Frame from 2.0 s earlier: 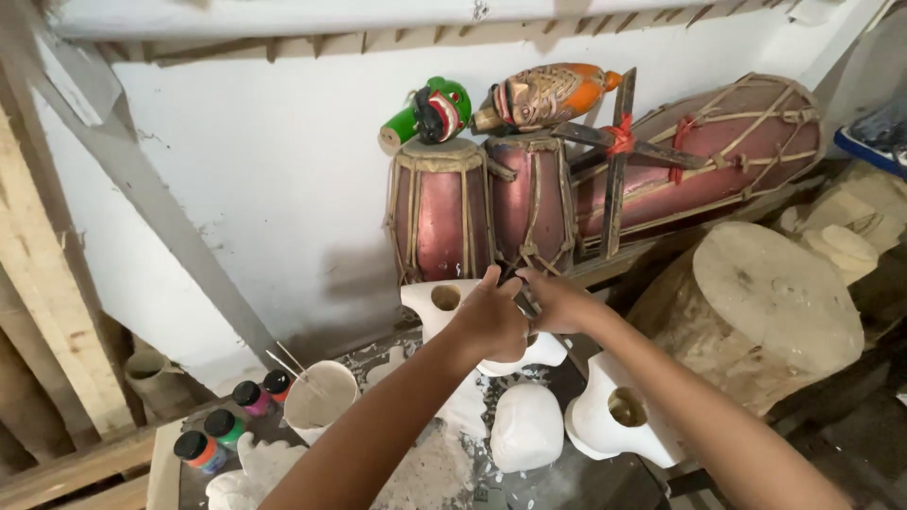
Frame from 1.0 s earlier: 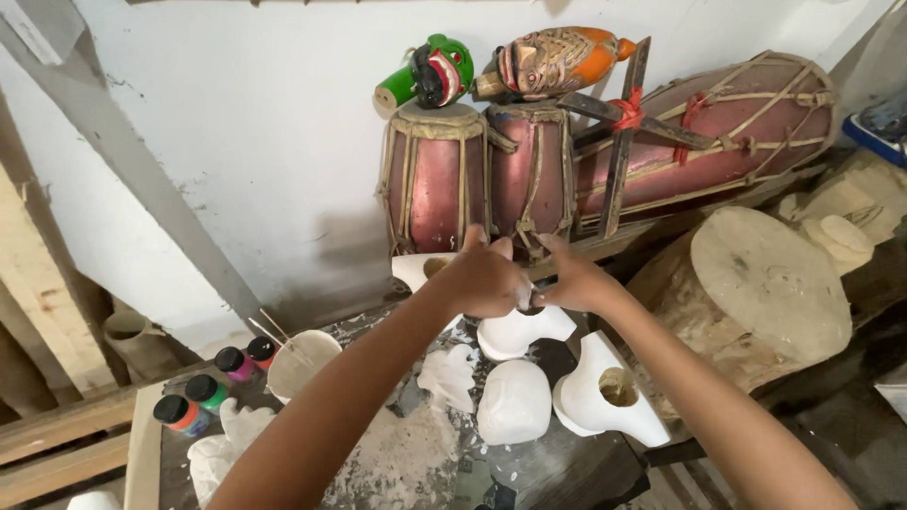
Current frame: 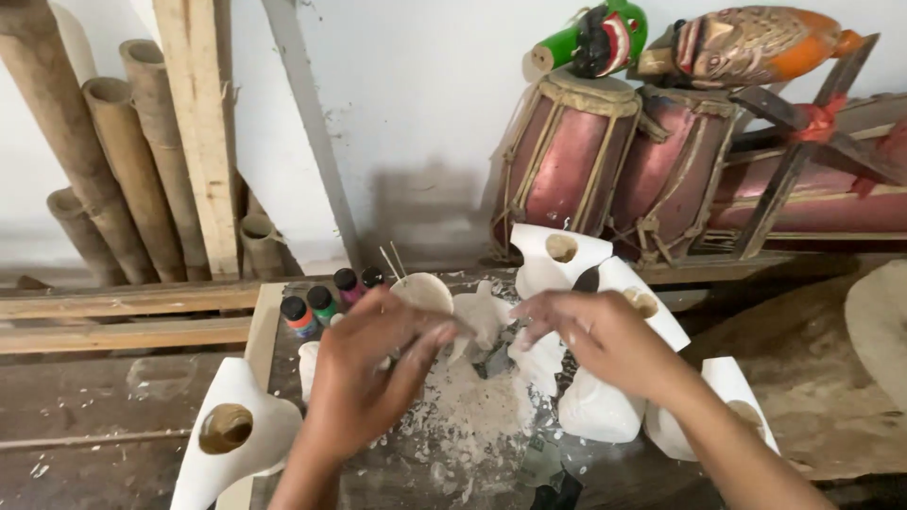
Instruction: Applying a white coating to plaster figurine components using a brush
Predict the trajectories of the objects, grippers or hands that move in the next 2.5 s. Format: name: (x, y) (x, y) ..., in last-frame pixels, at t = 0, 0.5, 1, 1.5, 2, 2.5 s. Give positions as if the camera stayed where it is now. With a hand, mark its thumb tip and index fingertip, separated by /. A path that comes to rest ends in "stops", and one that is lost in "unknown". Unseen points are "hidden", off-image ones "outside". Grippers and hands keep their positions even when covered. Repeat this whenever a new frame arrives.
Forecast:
left hand: (451, 339)/(469, 330) (451, 459)/(450, 449) (532, 509)/(548, 445) (412, 435)/(424, 396) (417, 399)/(434, 378) (417, 402)/(439, 377)
right hand: (549, 324)/(513, 310) (491, 417)/(470, 396) (479, 501)/(449, 475) (466, 348)/(479, 265) (476, 355)/(460, 259) (470, 355)/(476, 245)

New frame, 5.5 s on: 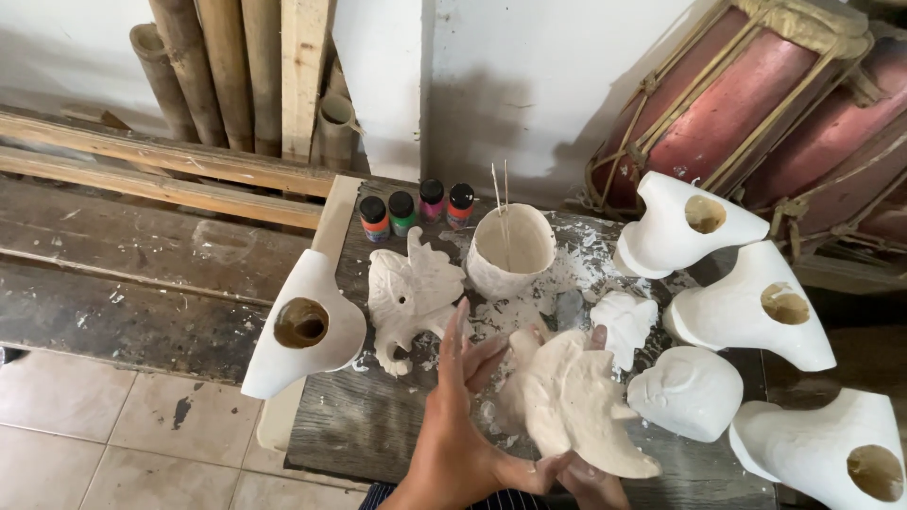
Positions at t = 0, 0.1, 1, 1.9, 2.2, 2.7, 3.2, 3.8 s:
small carved plaster headdress piece: (571, 401) (560, 390) (529, 352) (520, 332) stops
thin white-coated paintbrush: hidden hidden hidden hidden hidden (496, 237) (605, 324) (587, 348)
left hand: (560, 468)/(458, 306) (552, 466)/(443, 299) (541, 416)/(482, 313) (546, 392)/(503, 317) (520, 383)/(487, 330) (505, 392)/(493, 348) (489, 398)/(487, 359) (482, 400)/(485, 362)

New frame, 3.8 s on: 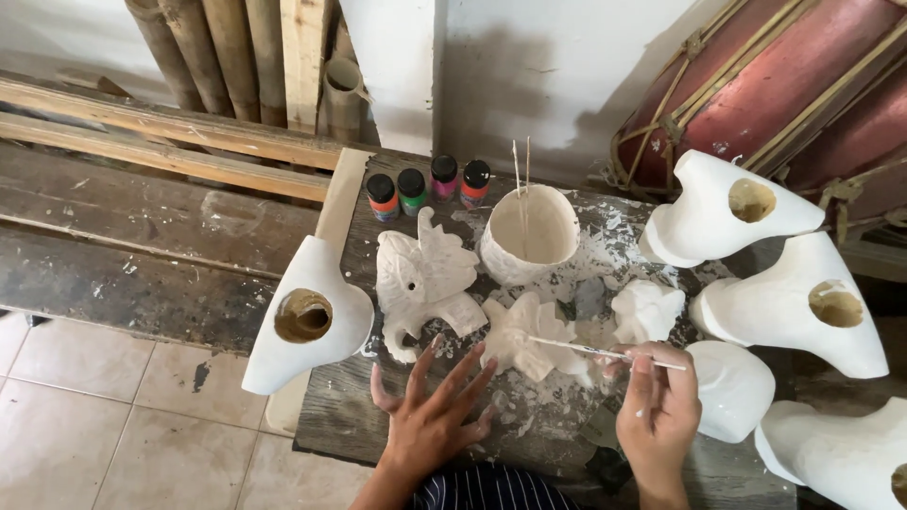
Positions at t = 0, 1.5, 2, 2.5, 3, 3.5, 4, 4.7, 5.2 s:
thin white-coated paintbrush: (607, 353) (616, 355) (604, 362) (618, 367) (595, 370) (620, 376) (607, 360) (524, 198) (519, 217)
right hand: (635, 360)/(630, 353) (641, 358)/(636, 351) (634, 368)/(631, 358) (645, 371)/(641, 360) (626, 377)/(622, 367) (642, 384)/(636, 372) (639, 368)/(634, 365) (530, 213)/(533, 222) (520, 226)/(522, 232)

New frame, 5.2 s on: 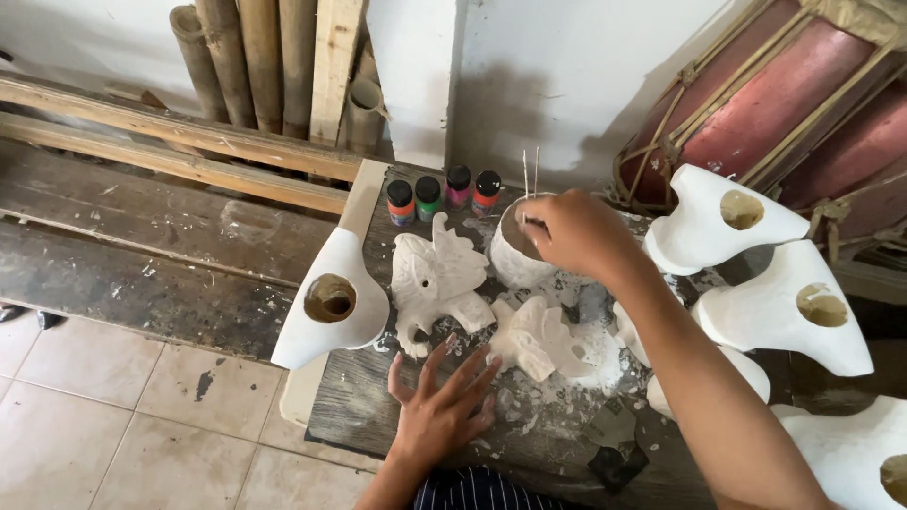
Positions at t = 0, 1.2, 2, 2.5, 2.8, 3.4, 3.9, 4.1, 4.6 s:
thin white-coated paintbrush: (526, 221) (613, 328) (610, 327) (606, 332) (603, 333) (610, 343) (607, 347) (609, 346) (610, 356)
right hand: (526, 230)/(528, 235) (647, 334)/(641, 325) (648, 334)/(638, 325) (640, 337)/(628, 331) (635, 338)/(626, 329) (647, 342)/(634, 339) (640, 347)/(626, 342) (642, 347)/(629, 342) (637, 349)/(623, 348)

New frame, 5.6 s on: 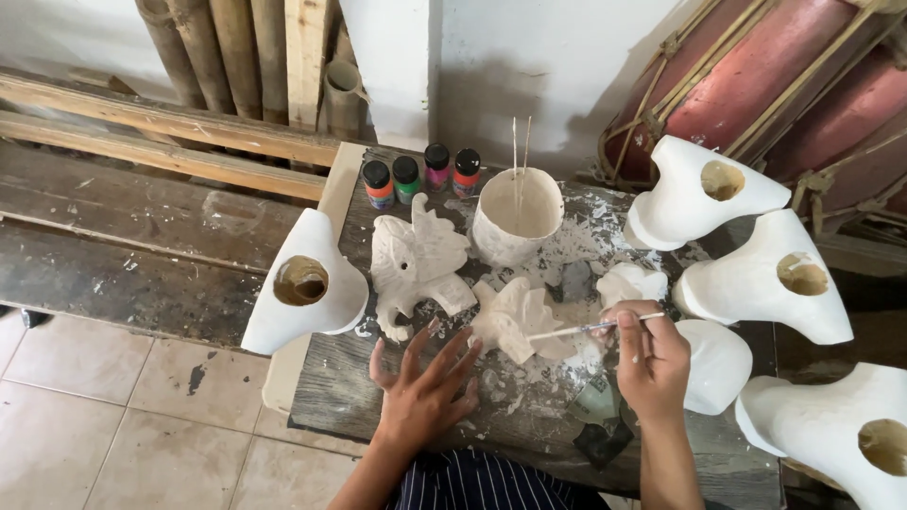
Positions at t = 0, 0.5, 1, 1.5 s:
thin white-coated paintbrush: (594, 326) (576, 321) (605, 318) (554, 177)
right hand: (620, 318)/(606, 316) (606, 320)/(591, 318) (629, 307)/(615, 308) (567, 170)/(562, 173)

